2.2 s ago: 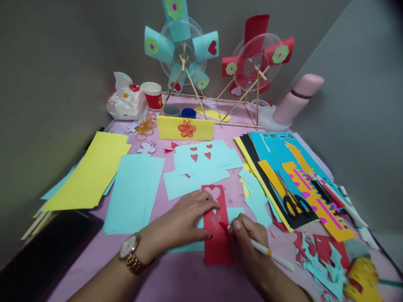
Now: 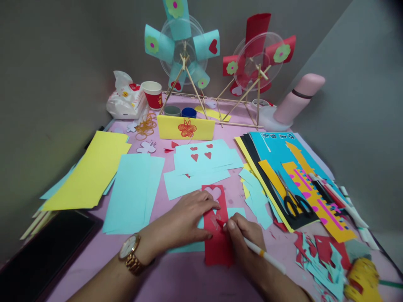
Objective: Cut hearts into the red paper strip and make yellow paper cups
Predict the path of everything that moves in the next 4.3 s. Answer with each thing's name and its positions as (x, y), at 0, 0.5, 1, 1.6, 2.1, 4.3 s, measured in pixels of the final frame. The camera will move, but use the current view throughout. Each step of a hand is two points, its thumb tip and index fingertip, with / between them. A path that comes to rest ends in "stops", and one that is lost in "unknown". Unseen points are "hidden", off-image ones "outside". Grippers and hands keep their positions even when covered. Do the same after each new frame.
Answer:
white marker with red tip: (253, 247) (257, 249) (256, 249) (256, 236) (231, 264) (244, 250)
red paper strip with heart cutouts: (216, 225) (216, 225) (216, 225) (216, 225) (214, 226) (255, 199)
light blue card with two red hearts: (198, 235) (198, 235) (198, 235) (198, 235) (198, 235) (203, 228)
left hand: (210, 234)/(222, 213) (211, 234)/(223, 213) (211, 234)/(223, 212) (203, 230)/(218, 212) (201, 227)/(218, 210) (177, 245)/(181, 229)
right hand: (229, 222)/(228, 240) (230, 224)/(233, 247) (228, 222)/(232, 245) (238, 210)/(234, 211) (223, 256)/(217, 240) (244, 237)/(241, 219)

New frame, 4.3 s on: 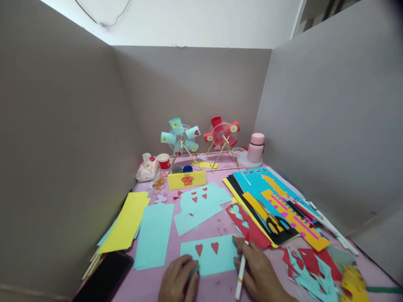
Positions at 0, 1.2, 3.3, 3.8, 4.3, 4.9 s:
white marker with red tip: (242, 268) (241, 240) (233, 245) stops
light blue card with two red hearts: (209, 255) (204, 244) (203, 217) stops
bunch of light blue cards with red hearts: (200, 201) (200, 201) (200, 201) (202, 193) (200, 196) (195, 197)
right hand: (242, 259)/(234, 239) (240, 231)/(242, 232) (232, 235)/(235, 240) unknown

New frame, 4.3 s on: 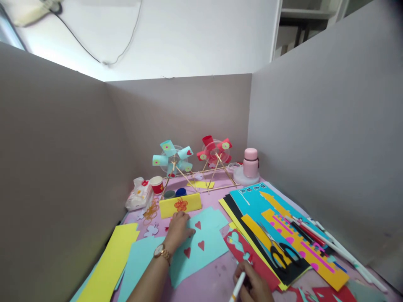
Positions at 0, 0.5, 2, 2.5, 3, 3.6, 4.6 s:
white marker with red tip: (238, 286) (237, 289) (237, 284) (235, 293) (244, 281) (223, 264) (230, 264)
light blue card with two red hearts: (200, 253) (200, 253) (200, 253) (190, 263) (194, 264) (185, 272) (195, 271)
bunch of light blue cards with red hearts: (195, 226) (187, 231) (186, 224) (190, 259) (194, 266) (184, 275) (194, 273)
left hand: (194, 223)/(192, 217) (186, 221)/(186, 224) (189, 218)/(189, 217) (190, 251)/(187, 249) (183, 264)/(186, 267) (166, 276)/(158, 245) (183, 283)/(174, 285)
right hand: (235, 280)/(238, 284) (237, 281)/(237, 283) (234, 280)/(237, 281) (236, 282)/(237, 283) (238, 269)/(241, 270) (214, 263)/(219, 252) (222, 264)/(222, 253)

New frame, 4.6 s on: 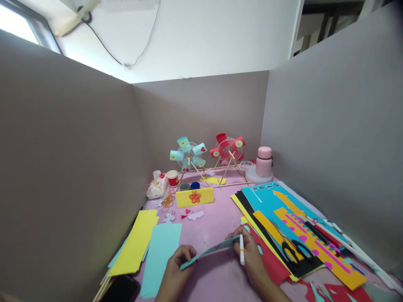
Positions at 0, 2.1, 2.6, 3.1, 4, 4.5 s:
white marker with red tip: (242, 249) (293, 222) stops
light blue card with two red hearts: (211, 250) hidden (195, 231) stops
bunch of light blue cards with red hearts: (211, 250) hidden (195, 231) stops
right hand: (234, 248)/(234, 240) (292, 218)/(292, 210) (340, 238)/(341, 237) outside/(399, 268) (260, 256)/(267, 248) (267, 268)/(268, 267)

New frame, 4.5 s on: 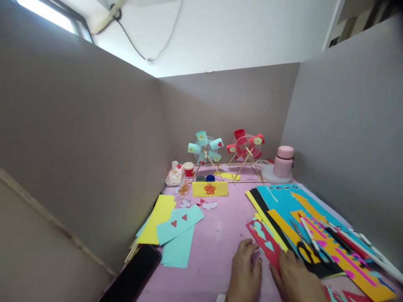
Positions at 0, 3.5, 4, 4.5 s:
red paper strip with heart cutouts: (268, 244) (250, 247) (171, 200) (178, 185)
pale lilac paper cutout: (210, 206) (242, 256) (171, 189) (179, 187)
left hand: (257, 263)/(263, 247) (243, 270)/(239, 258) (173, 188)/(170, 187) (183, 189)/(179, 182)

